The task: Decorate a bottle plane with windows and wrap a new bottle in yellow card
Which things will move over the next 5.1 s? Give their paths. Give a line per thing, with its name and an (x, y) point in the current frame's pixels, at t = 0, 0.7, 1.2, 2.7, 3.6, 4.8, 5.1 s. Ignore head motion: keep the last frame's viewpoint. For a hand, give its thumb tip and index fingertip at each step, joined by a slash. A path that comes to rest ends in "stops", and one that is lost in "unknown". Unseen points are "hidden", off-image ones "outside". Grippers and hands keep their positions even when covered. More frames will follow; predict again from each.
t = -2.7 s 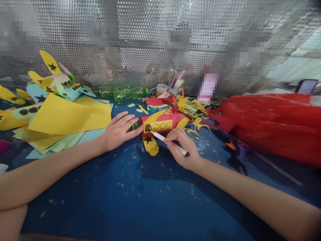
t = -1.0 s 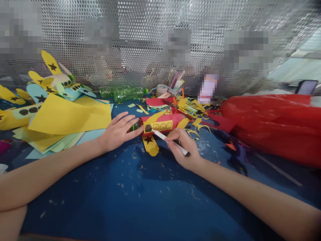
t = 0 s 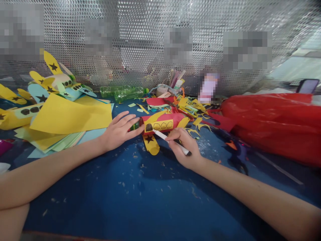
white marker with black end: (172, 142) (172, 142) (176, 138) stops
right hand: (170, 139)/(168, 143) (170, 139)/(168, 143) (170, 134)/(168, 134) (172, 131)/(173, 133) stops

